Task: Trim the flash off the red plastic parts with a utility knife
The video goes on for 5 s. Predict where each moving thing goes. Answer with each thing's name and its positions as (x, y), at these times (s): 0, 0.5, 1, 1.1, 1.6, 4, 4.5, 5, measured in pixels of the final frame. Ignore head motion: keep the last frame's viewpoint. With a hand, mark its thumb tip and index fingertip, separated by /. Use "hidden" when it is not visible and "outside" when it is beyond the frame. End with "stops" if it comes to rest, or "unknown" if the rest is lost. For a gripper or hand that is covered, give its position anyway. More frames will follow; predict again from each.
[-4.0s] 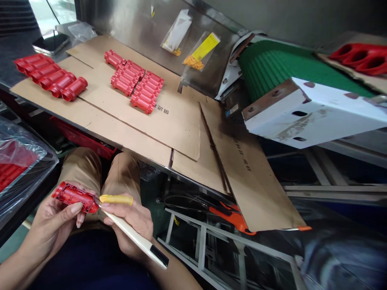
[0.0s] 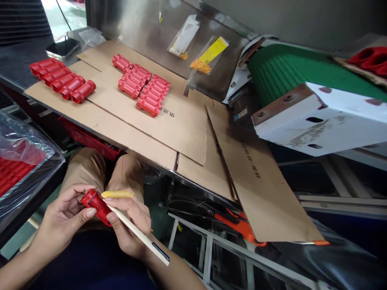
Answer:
white utility knife: (137, 232) (137, 233) (143, 234) (140, 235) (139, 235) (165, 188) (147, 211) (145, 229)
red plastic tube part: (97, 206) (97, 206) (96, 207) (96, 208) (96, 207) (93, 95) stops
red plastic tube part: (121, 64) (121, 64) (121, 64) (121, 64) (121, 64) hidden (109, 197) (103, 199)
right hand: (107, 217)/(102, 202) (109, 214)/(103, 203) (110, 215)/(106, 205) (109, 215)/(105, 204) (108, 214)/(104, 204) (138, 177)/(133, 176) (122, 197)/(121, 206) (112, 207)/(113, 216)

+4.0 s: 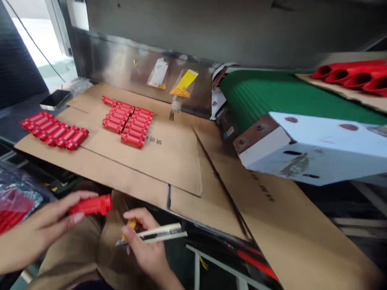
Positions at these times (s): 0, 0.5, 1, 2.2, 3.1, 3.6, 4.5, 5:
white utility knife: (154, 235) (136, 271) outside outside outside outside outside outside
red plastic tube part: hidden (84, 263) (75, 268) (59, 269) (68, 275) (69, 277) (61, 265) (62, 269)
right hand: (122, 226)/(120, 221) (104, 255)/(108, 264) (92, 273)/(95, 284) outside outside outside outside/(83, 280) outside/(85, 285)

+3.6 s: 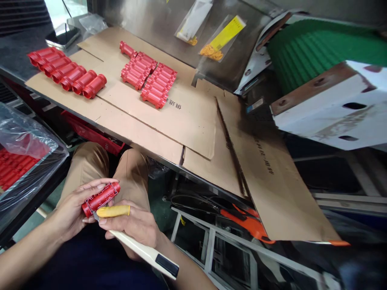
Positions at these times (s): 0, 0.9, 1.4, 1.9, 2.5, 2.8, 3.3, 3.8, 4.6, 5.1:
white utility knife: (139, 249) (143, 240) (146, 239) (148, 243) (154, 214) (152, 213) (145, 234) (138, 236) (159, 198) (150, 235)
red plastic tube part: (101, 199) (94, 188) (95, 190) (93, 190) (98, 191) (95, 186) (99, 193) (98, 194) (98, 204) (88, 188)
left hand: (106, 185)/(113, 181) (93, 188)/(85, 184) (95, 190)/(87, 185) (93, 191)/(85, 185) (99, 190)/(92, 179) (96, 187)/(88, 178) (99, 192)/(90, 186) (102, 197)/(96, 192) (97, 187)/(106, 179) (95, 190)/(94, 179)
right hand: (104, 233)/(96, 228) (119, 212)/(114, 201) (120, 214)/(116, 205) (120, 215)/(116, 207) (123, 204)/(120, 198) (128, 216)/(120, 212) (115, 211)/(111, 199) (110, 209)/(105, 197) (126, 189)/(124, 189) (122, 208)/(116, 194)

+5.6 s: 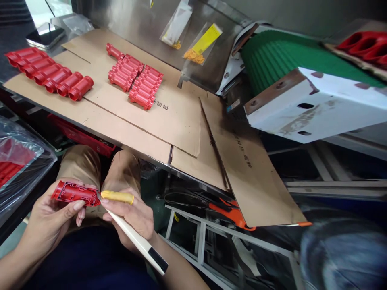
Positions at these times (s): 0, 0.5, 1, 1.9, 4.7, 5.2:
white utility knife: (134, 236) (136, 235) (144, 244) (126, 254) (107, 100) (125, 85)
red plastic tube part: (114, 52) (114, 52) (114, 52) (114, 52) hidden (97, 96)
right hand: (107, 213)/(100, 201) (106, 211)/(101, 204) (103, 236)/(96, 225) (106, 211)/(99, 200) (110, 119)/(118, 115) (122, 106)/(128, 102)

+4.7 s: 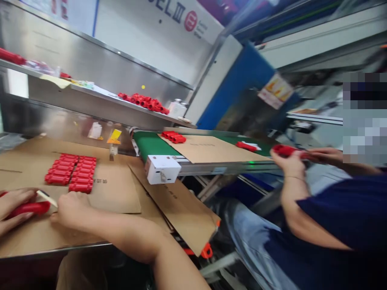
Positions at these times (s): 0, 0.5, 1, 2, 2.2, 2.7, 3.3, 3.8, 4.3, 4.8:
white utility knife: (47, 198) (66, 178) (111, 252) outside outside outside outside outside outside outside
red plastic tube part: hidden (35, 202) outside outside outside outside outside outside outside outside
right hand: (52, 217)/(62, 207) (65, 197)/(71, 191) (77, 255)/(76, 257) outside outside outside outside outside outside outside

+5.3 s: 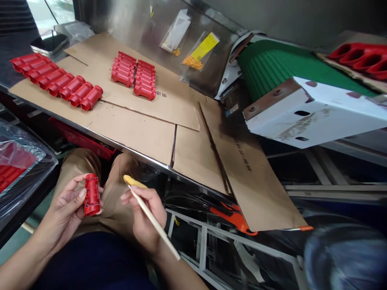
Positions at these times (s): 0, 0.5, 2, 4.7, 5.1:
white utility knife: (154, 222) (127, 241) (137, 200) (134, 201) (159, 225)
red plastic tube part: (92, 195) (92, 199) (92, 204) hidden (96, 191)
left hand: (89, 188)/(91, 177) (93, 203)/(87, 198) (86, 207)/(98, 191) unknown
right hand: (126, 201)/(123, 194) (102, 215)/(98, 205) (106, 200)/(107, 207) (125, 201)/(120, 197) (125, 216)/(120, 207)

